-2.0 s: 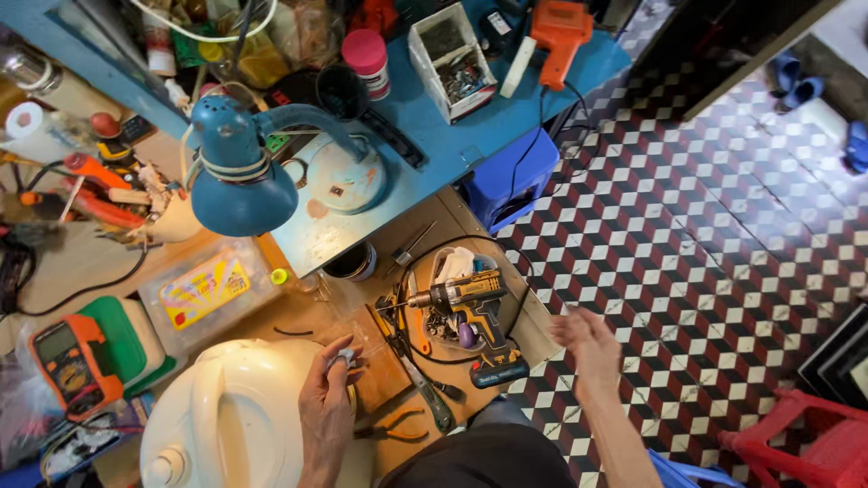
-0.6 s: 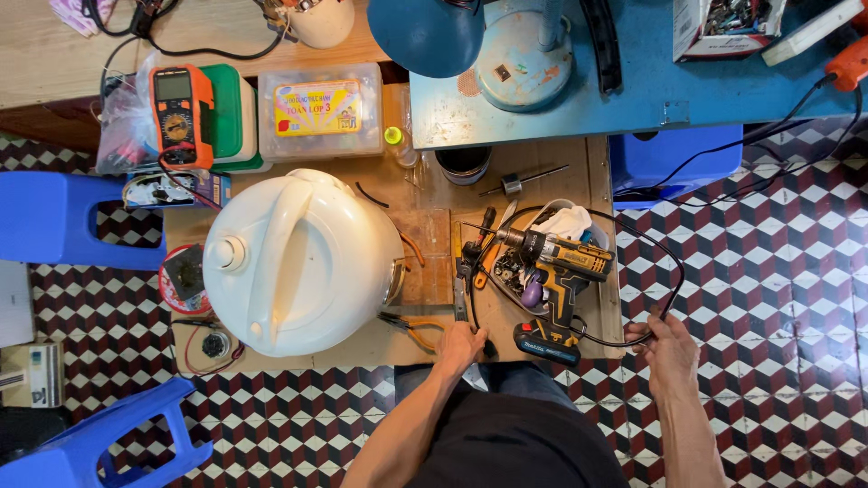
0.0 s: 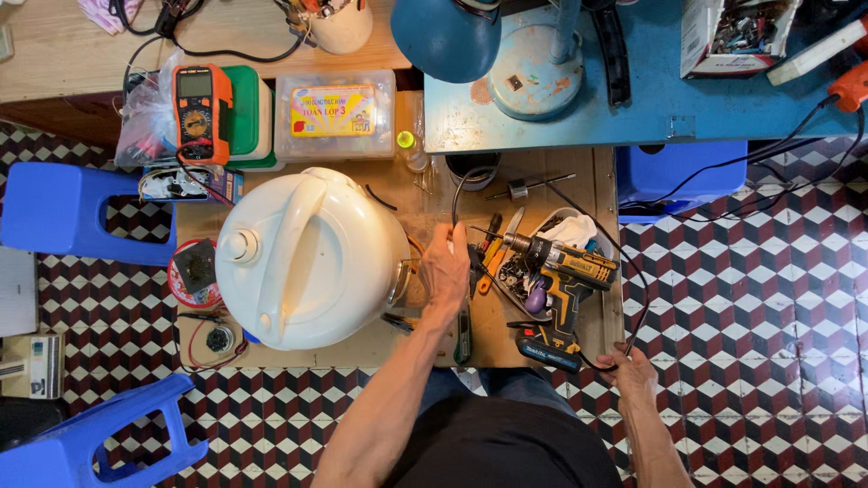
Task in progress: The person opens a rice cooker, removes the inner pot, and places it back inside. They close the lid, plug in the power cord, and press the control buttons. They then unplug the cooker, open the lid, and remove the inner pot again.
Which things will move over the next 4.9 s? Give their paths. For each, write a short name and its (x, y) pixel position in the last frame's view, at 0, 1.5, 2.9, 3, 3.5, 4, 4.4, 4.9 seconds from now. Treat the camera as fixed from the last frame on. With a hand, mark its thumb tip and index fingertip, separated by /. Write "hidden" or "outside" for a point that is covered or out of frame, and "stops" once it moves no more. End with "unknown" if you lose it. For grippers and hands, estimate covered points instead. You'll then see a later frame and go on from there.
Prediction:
white rice cooker: (313, 259) (313, 259) (313, 247) (314, 243) (325, 240) (308, 231) (312, 224) (283, 220)
black power cord: (576, 203) (451, 389) (450, 296) (451, 291) (453, 258) (493, 258) (460, 324) (466, 354)
left hand: (460, 227)/(459, 239) (354, 213)/(372, 237) (302, 219)/(273, 196) (304, 218)/(279, 194) (295, 221)/(274, 178) (249, 151)/(253, 136) (251, 147)/(253, 137) (210, 157)/(213, 152)
right hand: (615, 351)/(613, 344) (500, 362)/(504, 358) (434, 252)/(449, 235) (432, 247)/(443, 232) (445, 257)/(451, 251) (414, 278)/(422, 271) (345, 289)/(359, 276) (349, 305)/(355, 297)

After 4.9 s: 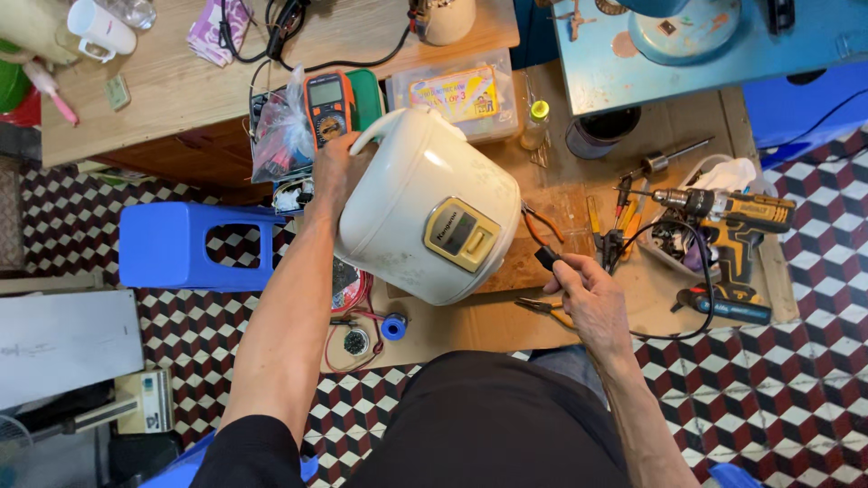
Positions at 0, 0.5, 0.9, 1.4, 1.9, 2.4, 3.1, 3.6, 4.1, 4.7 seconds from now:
white rice cooker: (427, 206) (420, 206) (455, 202) (463, 232) (438, 193) (425, 195) (421, 198) (430, 195) (433, 189) (434, 187)
black power cord: (708, 298) (713, 296) (708, 291) (716, 304) (718, 312) (718, 325) (712, 327) (715, 315) (714, 305) (712, 295)
left hand: (372, 146)/(371, 142) (364, 157)/(356, 154) (387, 192)/(388, 200) (426, 199)/(431, 198) (354, 160)/(365, 143) (325, 161)/(338, 142) (321, 163)/(335, 148) (325, 163)/(341, 147) (329, 162)/(341, 146) (328, 168)/(350, 152)
right hand: (559, 266)/(553, 261) (556, 267)/(548, 263) (577, 269)/(569, 264) (596, 289)/(590, 283) (571, 281)/(565, 279) (543, 270)/(542, 260) (526, 248)/(518, 256) (522, 253)/(522, 252) (523, 237)/(521, 249) (521, 233)/(520, 245)

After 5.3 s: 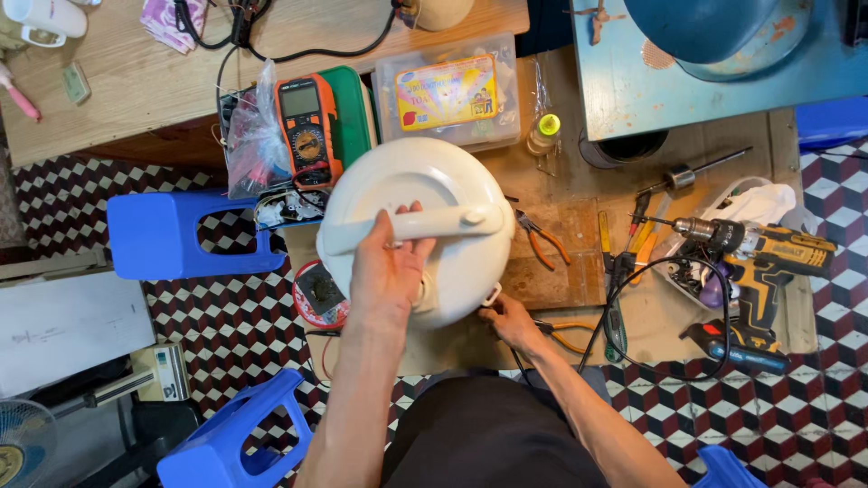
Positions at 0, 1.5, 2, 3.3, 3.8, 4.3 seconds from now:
white rice cooker: (418, 230) (453, 253) (445, 270) (421, 255) stops
black power cord: (719, 359) (720, 327) (633, 370) (619, 310) (722, 375) outside
left hand: (382, 213)/(391, 206) (325, 193)/(355, 215) (350, 224)/(377, 255) (358, 323)/(379, 302) (535, 393)/(550, 388) outside
right hand: (484, 309)/(481, 300) (552, 278)/(563, 273) (597, 383)/(592, 358) (598, 333)/(605, 327) (741, 393)/(733, 378) (836, 487)/(858, 436)

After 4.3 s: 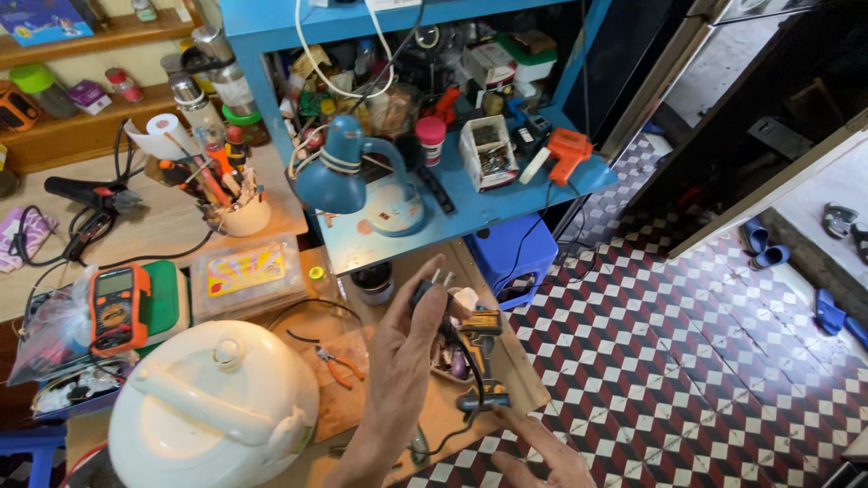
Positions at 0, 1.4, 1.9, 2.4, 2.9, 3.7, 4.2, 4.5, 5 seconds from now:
black power cord: (472, 407) (474, 293) (526, 289) (506, 304) (480, 294) (471, 292) (489, 301) (487, 306) (467, 316)
left hand: (430, 296)/(443, 276) (542, 209)/(529, 210) (556, 179)/(537, 184) (529, 182)/(513, 167) (526, 182)/(512, 185) (529, 186)/(513, 186) (528, 183)/(513, 181) (526, 182)/(513, 188) (519, 189)/(515, 213)
right hand: (512, 458)/(512, 415) (604, 203)/(592, 212) (562, 162)/(557, 169) (556, 165)/(558, 172) (591, 166)/(591, 174) (577, 149)/(570, 150) (546, 186)/(552, 185) (590, 213)/(589, 206) (542, 169)/(534, 162)

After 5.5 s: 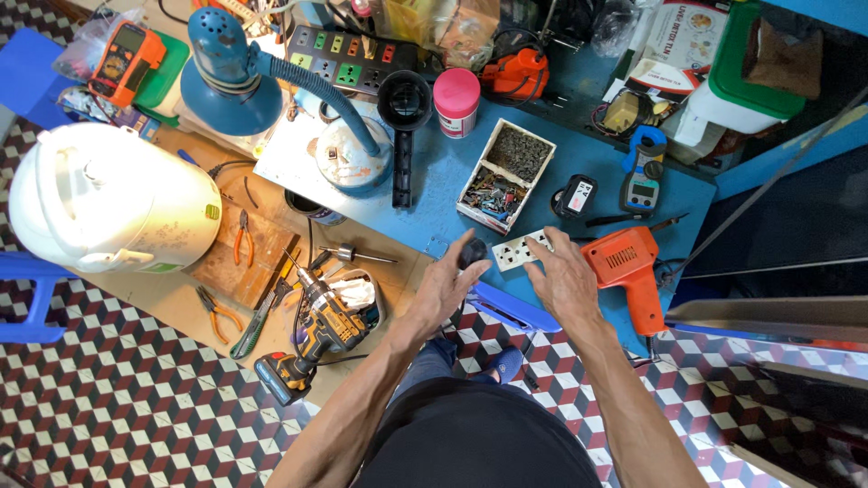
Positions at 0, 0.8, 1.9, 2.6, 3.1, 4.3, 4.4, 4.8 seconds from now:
black power cord: (298, 325) (306, 318) (304, 320) (298, 321) (352, 351) stops
orange soldering gun: (627, 268) (627, 268) (627, 268) (627, 268) (631, 269) (663, 208) (659, 210) (645, 199)
white power strip: (521, 249) (525, 252) (528, 246) (538, 221) (532, 232) stops
blue clamp meter: (643, 169) (643, 169) (643, 169) (649, 155) (756, 281) (627, 424) (612, 414) (639, 361)
left hand: (488, 263)/(470, 234) (509, 267)/(500, 250) (512, 264)/(499, 253) (517, 233)/(505, 220) (611, 293)/(590, 253) (640, 225)/(625, 184) (637, 228)/(625, 185) (630, 251)/(618, 235)
right hand: (527, 268)/(529, 242) (529, 266)/(527, 243) (538, 258)/(533, 238) (624, 172)/(668, 159) (748, 301)/(768, 257) (624, 428)/(634, 404) (607, 420)/(621, 400) (605, 363)/(641, 346)

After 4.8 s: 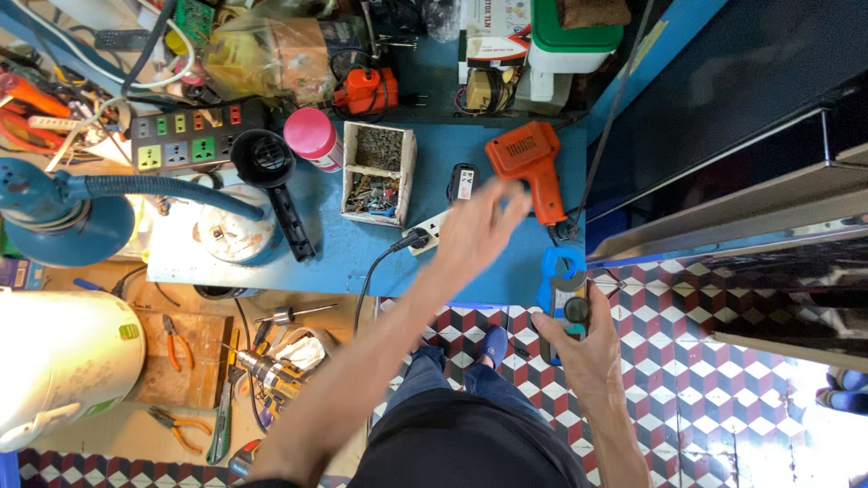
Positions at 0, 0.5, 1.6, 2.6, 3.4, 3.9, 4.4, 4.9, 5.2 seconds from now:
blue clamp meter: (567, 305) (482, 264) (427, 298) (442, 270) (481, 280) (474, 280) stops
left hand: (521, 208)/(510, 196) (466, 255)/(487, 267) (444, 260)/(437, 286) (418, 262)/(440, 266) (447, 272)/(481, 279) (439, 272)/(476, 279) stops
right hand: (537, 319)/(566, 289) (508, 281)/(521, 254) (454, 315)/(428, 304) (452, 274)/(465, 270) (522, 272)/(503, 278) (518, 273)/(496, 280) (515, 276)/(495, 283) stops

